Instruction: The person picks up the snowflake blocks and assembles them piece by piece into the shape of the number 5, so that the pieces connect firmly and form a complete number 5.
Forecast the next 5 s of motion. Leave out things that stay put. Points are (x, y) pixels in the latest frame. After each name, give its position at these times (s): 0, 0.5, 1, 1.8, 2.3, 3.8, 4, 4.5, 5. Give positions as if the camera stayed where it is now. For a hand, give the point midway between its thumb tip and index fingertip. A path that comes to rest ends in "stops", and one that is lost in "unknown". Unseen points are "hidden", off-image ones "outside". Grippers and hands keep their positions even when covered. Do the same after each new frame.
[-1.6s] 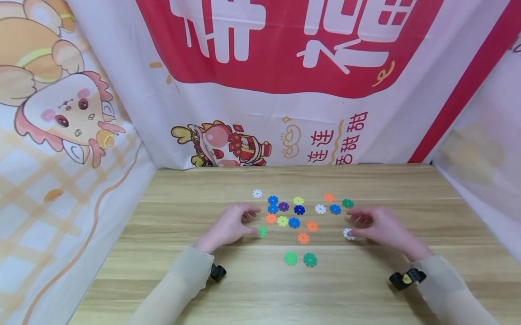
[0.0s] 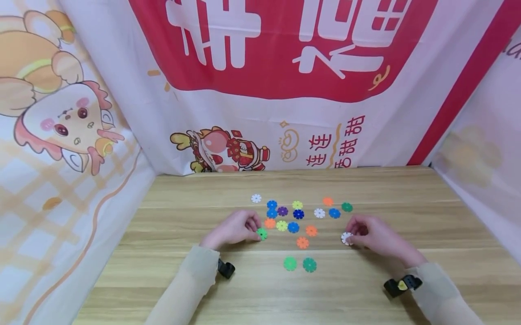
light green snowflake block: (261, 234) (270, 222) (282, 212) (290, 213) (293, 215) (294, 219) (294, 219) (299, 216) (302, 217)
white snowflake block: (347, 238) (340, 230) (320, 211) (307, 210) (305, 214) (303, 218) (302, 219) (309, 216) (312, 218)
left hand: (257, 232) (265, 223) (275, 214) (284, 214) (287, 216) (287, 218) (287, 218) (267, 208) (255, 195)
right hand: (341, 235) (335, 226) (319, 207) (306, 205) (304, 210) (297, 218) (296, 219) (302, 216) (305, 217)

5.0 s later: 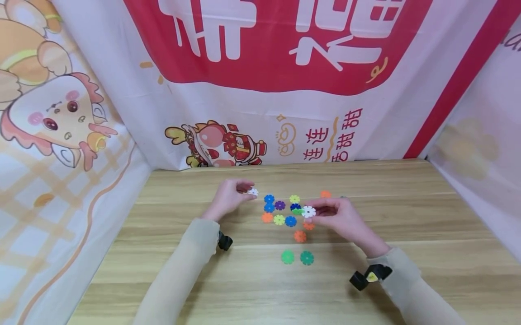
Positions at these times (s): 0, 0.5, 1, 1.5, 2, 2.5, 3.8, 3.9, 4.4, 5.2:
white snowflake block: (253, 192) (253, 193) (254, 193) (255, 194) (254, 195) (261, 202) (278, 212) (280, 214) (281, 216) (284, 217)
left hand: (252, 191) (251, 190) (251, 194) (251, 194) (250, 193) (257, 199) (272, 209) (273, 211) (275, 212) (277, 213)

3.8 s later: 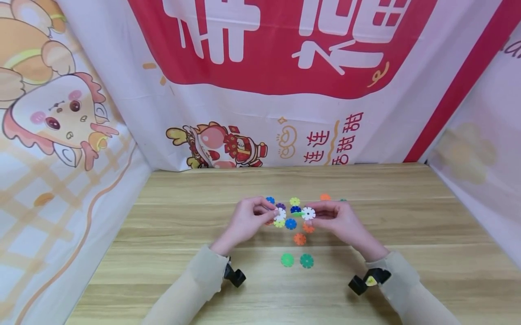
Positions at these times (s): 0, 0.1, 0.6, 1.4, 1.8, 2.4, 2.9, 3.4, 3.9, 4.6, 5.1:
white snowflake block: (280, 214) (282, 216) (283, 218) (286, 219) (286, 220) (287, 220) (289, 221) (287, 218) (291, 214) stops
left hand: (273, 211) (274, 213) (276, 215) (278, 215) (280, 215) (280, 216) (282, 216) (281, 211) (266, 196) (265, 213) (265, 220)

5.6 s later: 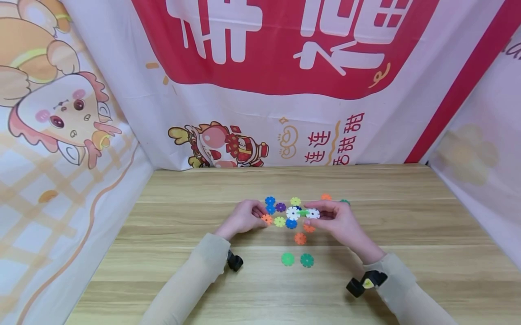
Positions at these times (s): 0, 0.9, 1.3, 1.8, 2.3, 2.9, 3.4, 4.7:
orange snowflake block: (267, 219) (270, 214) (275, 215) (279, 217) (280, 219) (282, 219) stops
left hand: (264, 218) (265, 216) (270, 217) (275, 219) (277, 219) (278, 220) stops
right hand: (300, 212) (300, 213) (300, 214) (300, 216) (298, 217) (293, 219) stops

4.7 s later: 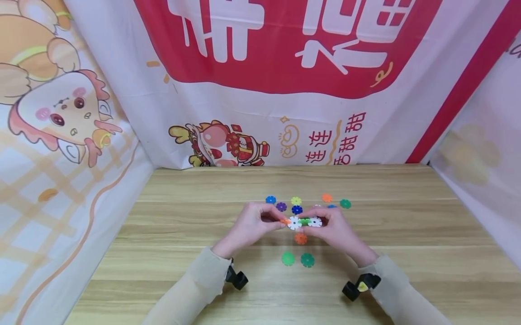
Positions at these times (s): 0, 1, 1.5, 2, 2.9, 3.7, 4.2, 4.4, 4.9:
white snowflake block: (294, 223) (301, 217) stops
left hand: (282, 222) (266, 201) (267, 208) (267, 208) (266, 208) (271, 207) (273, 206) (275, 206) (279, 214)

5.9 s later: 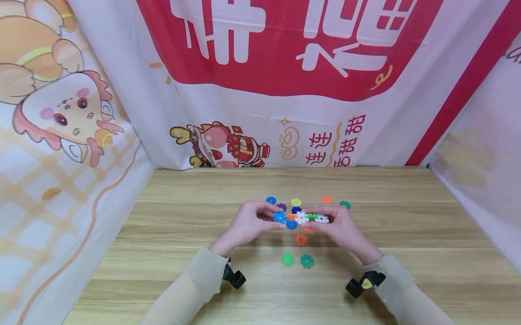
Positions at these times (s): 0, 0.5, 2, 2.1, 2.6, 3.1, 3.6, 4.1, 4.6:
orange snowflake block: (291, 217) (292, 217) (295, 221) (295, 221) (297, 220) (297, 220) (299, 219) (304, 216) (305, 215)
blue snowflake block: (280, 218) (281, 218) (285, 222) (284, 222) (286, 221) (286, 219) (288, 218) (294, 213) (295, 213)
left hand: (280, 218) (280, 219) (285, 223) (285, 223) (287, 223) (285, 220) (286, 218) (271, 202) (268, 197)

